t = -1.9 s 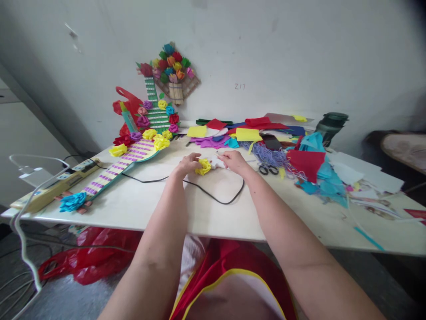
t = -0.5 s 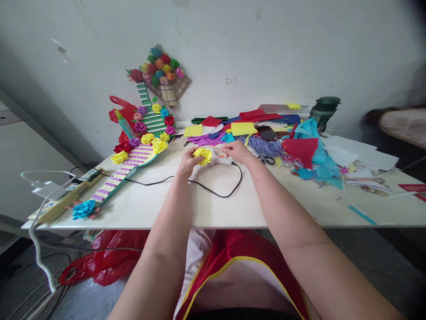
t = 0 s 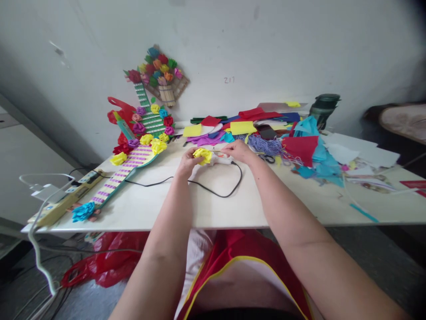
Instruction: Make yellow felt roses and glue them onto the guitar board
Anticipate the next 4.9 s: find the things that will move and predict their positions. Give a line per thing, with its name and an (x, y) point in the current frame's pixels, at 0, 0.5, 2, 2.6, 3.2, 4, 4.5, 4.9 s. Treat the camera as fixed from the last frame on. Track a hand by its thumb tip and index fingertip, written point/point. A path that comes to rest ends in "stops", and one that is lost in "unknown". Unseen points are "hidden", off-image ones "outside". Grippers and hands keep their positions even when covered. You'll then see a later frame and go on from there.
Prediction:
right hand: (222, 151)/(224, 156) (222, 153)/(224, 158) (219, 154)/(221, 157) (219, 155)/(220, 156) (217, 154)/(206, 149) (219, 154)/(207, 150) (216, 153)/(207, 149) (217, 154)/(210, 151)

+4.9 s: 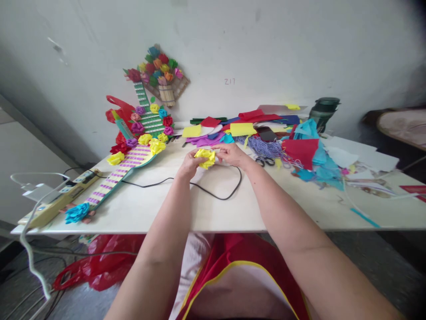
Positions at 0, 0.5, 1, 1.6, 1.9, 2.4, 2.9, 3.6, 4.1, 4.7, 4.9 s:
left hand: (208, 159)/(208, 154) (209, 160)/(208, 153) (208, 160)/(208, 155) (208, 160)/(208, 155) (208, 160)/(208, 155) (208, 159)/(206, 155) (207, 156)/(204, 148) (207, 156)/(203, 152) (204, 153)/(198, 149) (209, 156)/(204, 149) (209, 157)/(205, 150)
right hand: (216, 155)/(209, 152) (217, 155)/(213, 154) (218, 154)/(213, 151) (217, 154)/(214, 155) (218, 153)/(212, 151) (215, 155)/(204, 151) (215, 154)/(204, 149) (218, 155)/(212, 152) (220, 154)/(217, 153) (223, 147)/(221, 147) (222, 147)/(219, 146)

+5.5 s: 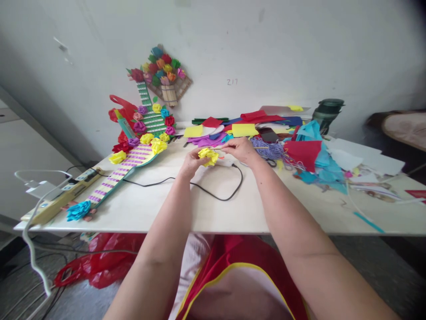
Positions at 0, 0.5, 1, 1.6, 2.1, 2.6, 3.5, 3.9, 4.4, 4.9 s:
yellow felt rose: (208, 156) (209, 158) (201, 154) (200, 154) (201, 152) (205, 154) stops
thin wooden stick: (225, 148) (225, 149) (223, 148) (222, 151) (225, 147) (228, 146) (240, 144) (240, 144) (239, 146) (238, 151)
left hand: (212, 159)/(210, 150) (213, 161)/(211, 152) (205, 153)/(201, 145) (202, 153)/(198, 145) (204, 154)/(200, 145) (207, 157)/(207, 152) (207, 162)/(207, 155) stops
right hand: (223, 150)/(219, 149) (223, 150)/(220, 150) (223, 150)/(221, 153) (219, 153)/(218, 158) (224, 149)/(223, 152) (226, 148)/(223, 147) (228, 150)/(224, 151) (228, 151)/(225, 153) (227, 153)/(225, 156) (224, 158)/(221, 159)

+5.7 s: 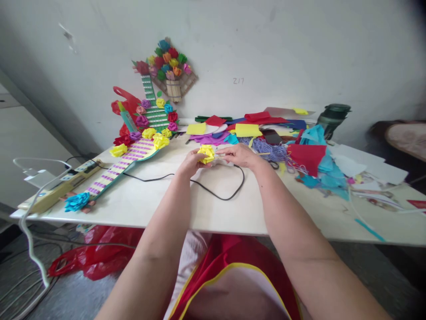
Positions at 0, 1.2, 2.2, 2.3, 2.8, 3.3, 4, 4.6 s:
thin wooden stick: (240, 154) (228, 156) (228, 157) (228, 157) (230, 156) (230, 156) (233, 156) (228, 154)

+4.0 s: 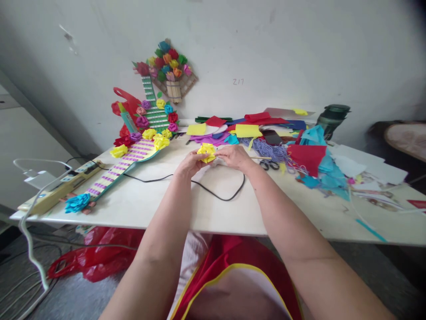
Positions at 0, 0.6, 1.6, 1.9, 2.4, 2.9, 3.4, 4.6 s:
yellow felt rose: (206, 153) (208, 153) (204, 151) (205, 152) (210, 157) (210, 159) (212, 160) (211, 166)
thin wooden stick: (233, 156) (229, 154) (228, 152) (231, 151) (229, 148) (228, 151) (234, 150) (247, 134)
left hand: (209, 156)/(210, 151) (210, 156)/(210, 150) (206, 152)/(205, 146) (206, 154)/(206, 149) (211, 157)/(211, 154) (213, 158)/(208, 156) (213, 161)/(211, 160) (215, 166)/(208, 168)
right hand: (219, 156)/(212, 156) (219, 156)/(212, 157) (223, 156)/(225, 158) (227, 155)/(229, 158) (227, 151)/(224, 153) (225, 152)/(223, 153) (225, 153)/(222, 154) (224, 153)/(221, 159)

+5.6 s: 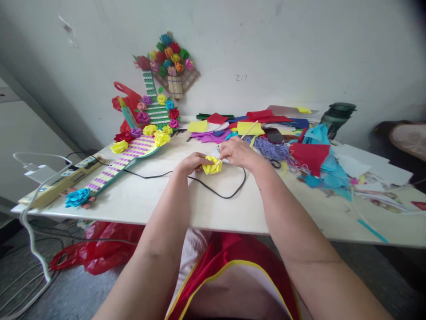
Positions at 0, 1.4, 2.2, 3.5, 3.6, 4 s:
yellow felt rose: (212, 165) (212, 164) (214, 162) (216, 156) stops
thin wooden stick: (246, 133) (248, 134) (252, 141) (257, 139) stops
left hand: (216, 165)/(210, 166) (216, 163)/(211, 164) (218, 157)/(216, 150) (212, 160)/(214, 155) stops
right hand: (224, 155)/(219, 161) (222, 157)/(218, 161) (223, 156)/(219, 157) (227, 151)/(222, 154) stops

